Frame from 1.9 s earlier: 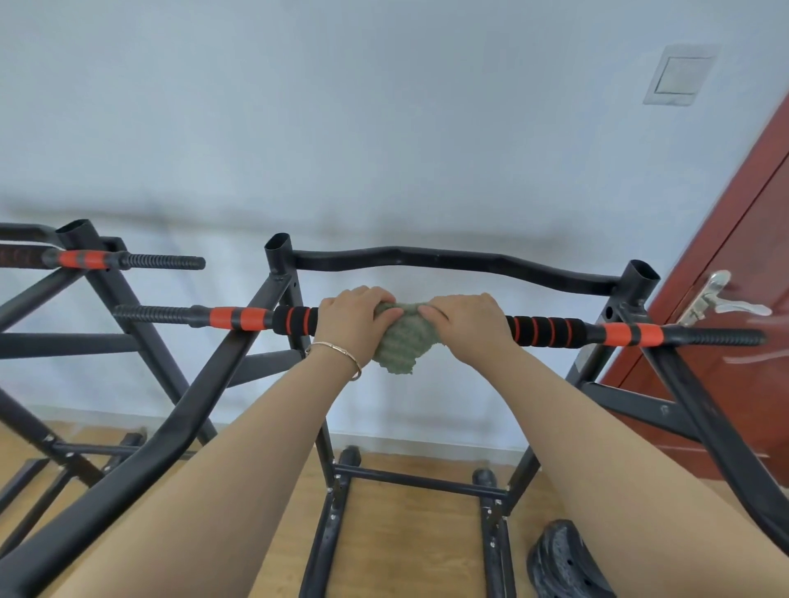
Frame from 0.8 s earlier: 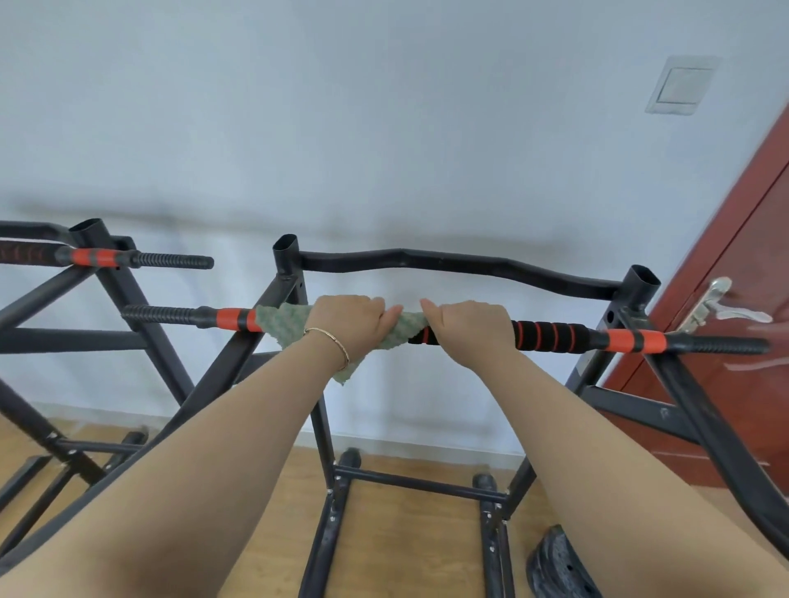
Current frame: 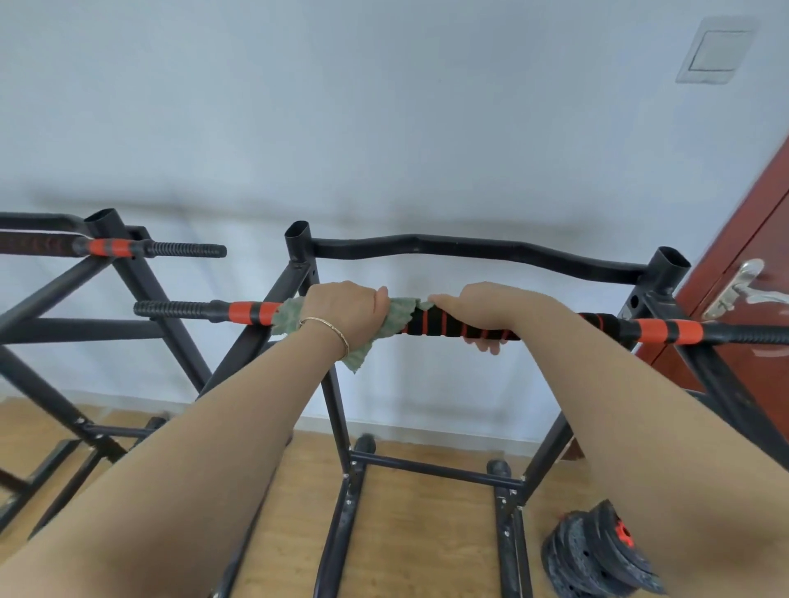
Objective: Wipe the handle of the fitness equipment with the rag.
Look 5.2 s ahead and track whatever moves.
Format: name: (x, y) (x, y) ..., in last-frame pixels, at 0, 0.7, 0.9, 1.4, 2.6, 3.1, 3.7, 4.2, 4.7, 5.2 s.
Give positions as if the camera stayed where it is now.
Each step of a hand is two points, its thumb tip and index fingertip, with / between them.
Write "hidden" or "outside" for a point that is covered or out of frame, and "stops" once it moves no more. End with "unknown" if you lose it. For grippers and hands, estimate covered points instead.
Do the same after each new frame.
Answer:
green rag: (385, 323) (352, 321) (348, 323) (328, 321) (255, 313) (217, 317) (200, 324) (179, 316) (160, 309) (183, 284)
left hand: (376, 286)/(354, 317) (324, 323)/(333, 302) (332, 302)/(332, 300) (312, 309)/(304, 312) (250, 314)/(225, 301) (214, 299)/(198, 301) (221, 309)/(196, 300) (189, 304)/(167, 304) (153, 286)/(146, 311) (163, 266)/(184, 287)
right hand: (435, 298)/(470, 337) (418, 284)/(430, 309) (434, 311)/(426, 300) (399, 299)/(391, 289) (355, 288)/(369, 305) (319, 300)/(308, 287) (294, 292)/(300, 288) (280, 299)/(267, 285) (292, 303)/(262, 274) (192, 293)/(209, 291)

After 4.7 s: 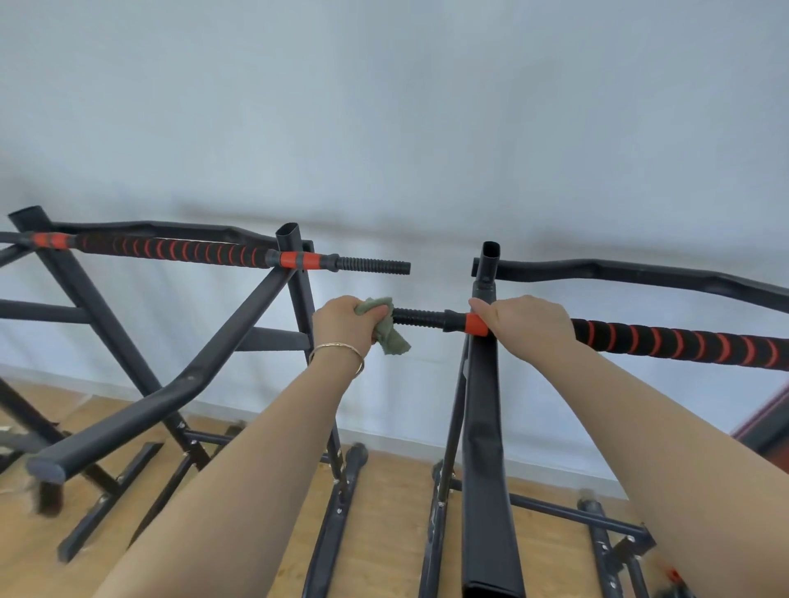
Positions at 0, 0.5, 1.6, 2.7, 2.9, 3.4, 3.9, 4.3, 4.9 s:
green rag: (385, 325) (438, 303) (529, 311) (489, 338) (500, 341) (547, 335) (569, 366) (580, 348) (608, 365)
left hand: (380, 302)/(371, 327) (432, 284)/(429, 305) (491, 286)/(484, 290) (449, 308)/(423, 336) (450, 307)/(426, 335) (434, 314)/(429, 323) (508, 322)/(525, 317) (521, 324)/(516, 325) (538, 324)/(524, 337)
right hand: (503, 326)/(469, 294) (450, 312)/(458, 310) (569, 299)/(560, 304) (511, 326)/(540, 334) (518, 342)/(531, 325) (571, 313)/(570, 311) (557, 323)/(576, 336) (591, 313)/(578, 291) (616, 341)/(596, 314)

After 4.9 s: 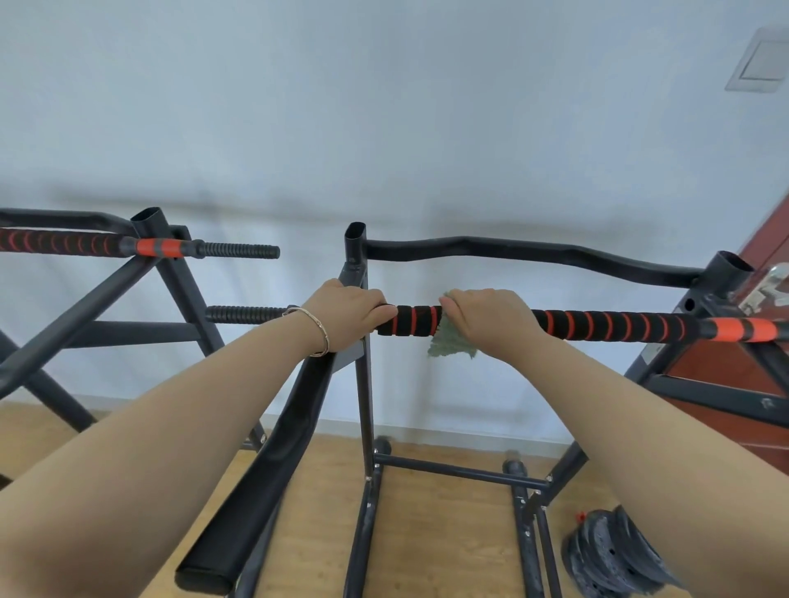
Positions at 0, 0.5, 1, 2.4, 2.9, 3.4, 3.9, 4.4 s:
green rag: (450, 339) (392, 316) (410, 289) (477, 322) (592, 283) (557, 359) (603, 317) (562, 365)
left hand: (383, 304)/(375, 317) (350, 305)/(349, 311) (346, 309)/(349, 315) (436, 320)/(423, 318) (446, 300)/(457, 298) (472, 322)/(483, 322) (475, 316)/(482, 321) (468, 321)/(482, 322)
right hand: (456, 316)/(441, 291) (376, 315)/(404, 312) (419, 289)/(422, 274) (490, 320)/(482, 296) (612, 259)/(606, 285) (554, 309)/(548, 307) (611, 258)/(608, 283) (564, 312)/(559, 318)

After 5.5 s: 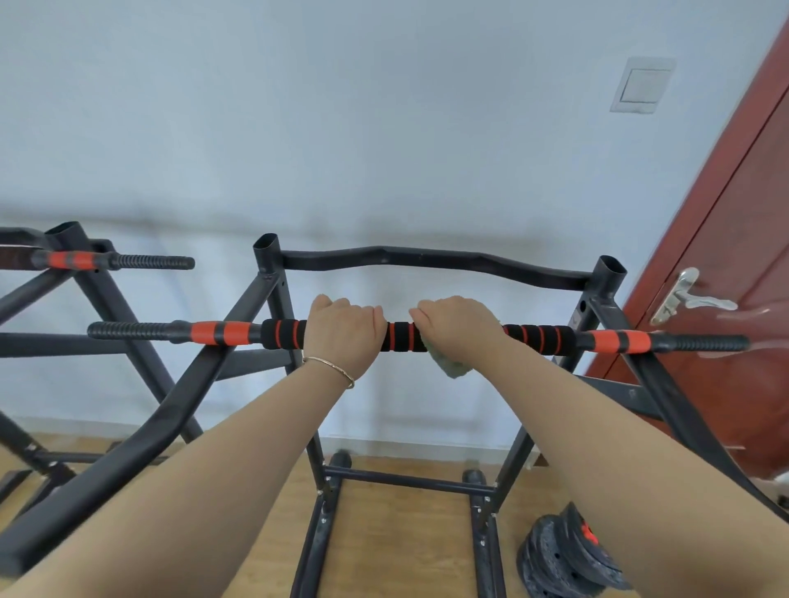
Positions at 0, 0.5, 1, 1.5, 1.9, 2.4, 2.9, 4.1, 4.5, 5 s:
green rag: (449, 361) (491, 334) (481, 337) (434, 328) (495, 325) (501, 334) (522, 329) (506, 295) stops
left hand: (353, 338)/(357, 340) (364, 313)/(379, 318) (377, 327)/(387, 335) (365, 322)/(371, 330) (355, 326)/(369, 332) (400, 322)/(412, 327) (398, 323)/(407, 333) (385, 325)/(386, 328) (427, 333)/(440, 323) (395, 309)/(406, 298)
right hand: (435, 335)/(430, 327) (501, 276)/(505, 300) (474, 299)/(485, 308) (434, 316)/(451, 324) (492, 287)/(502, 295) (484, 335)/(511, 327) (501, 292)/(519, 308) (518, 264)/(510, 292) (498, 315)/(515, 332) (516, 248)/(495, 279)

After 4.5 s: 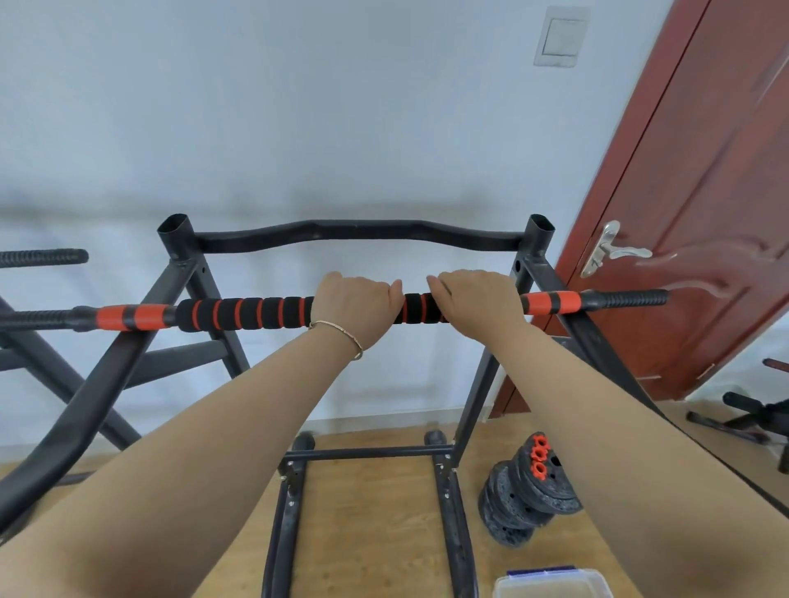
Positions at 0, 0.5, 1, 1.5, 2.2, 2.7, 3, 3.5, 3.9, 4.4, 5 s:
green rag: (440, 260) (440, 258) (433, 284) (450, 326) (458, 269) (365, 303) (386, 305) (401, 250) (328, 275) (275, 329) (300, 297)
left hand: (365, 308)/(378, 296) (328, 286)/(340, 274) (318, 305)/(327, 297) (379, 303)/(390, 284) (296, 283)/(298, 289) (263, 312)/(270, 304) (263, 313)/(269, 305) (252, 275)/(250, 281) (217, 282)/(208, 293) (200, 316)/(214, 304) (195, 306)/(198, 314)
right hand: (435, 282)/(453, 298) (445, 211)/(428, 246) (420, 232)/(427, 266) (445, 311)/(445, 287) (450, 210)/(440, 248) (355, 293)/(370, 296) (354, 256)/(369, 288) (384, 193)/(386, 234) (318, 216)/(315, 254) (249, 329)/(274, 294) (260, 255)/(285, 281)

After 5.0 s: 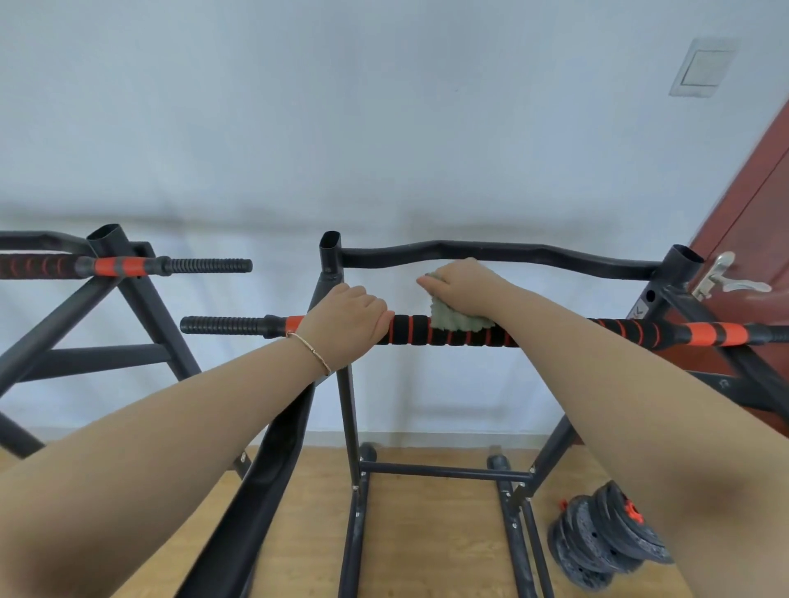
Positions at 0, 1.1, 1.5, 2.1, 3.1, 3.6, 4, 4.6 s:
green rag: (455, 317) (427, 344) (435, 289) (419, 351) (389, 303) (432, 337) (390, 314) (404, 286)
left hand: (365, 320)/(364, 327) (342, 320)/(352, 321) (325, 329)/(341, 333) (331, 325)/(339, 325) (328, 321)/(337, 325) (331, 319)/(341, 322) (332, 319)/(338, 321) (328, 325)/(333, 328)
right hand: (421, 275)/(439, 300) (409, 303)/(428, 325) (425, 255)/(428, 285) (386, 302)/(402, 343) (379, 279)/(400, 300) (433, 324)/(425, 318) (380, 319)/(397, 320) (396, 275)/(403, 277)

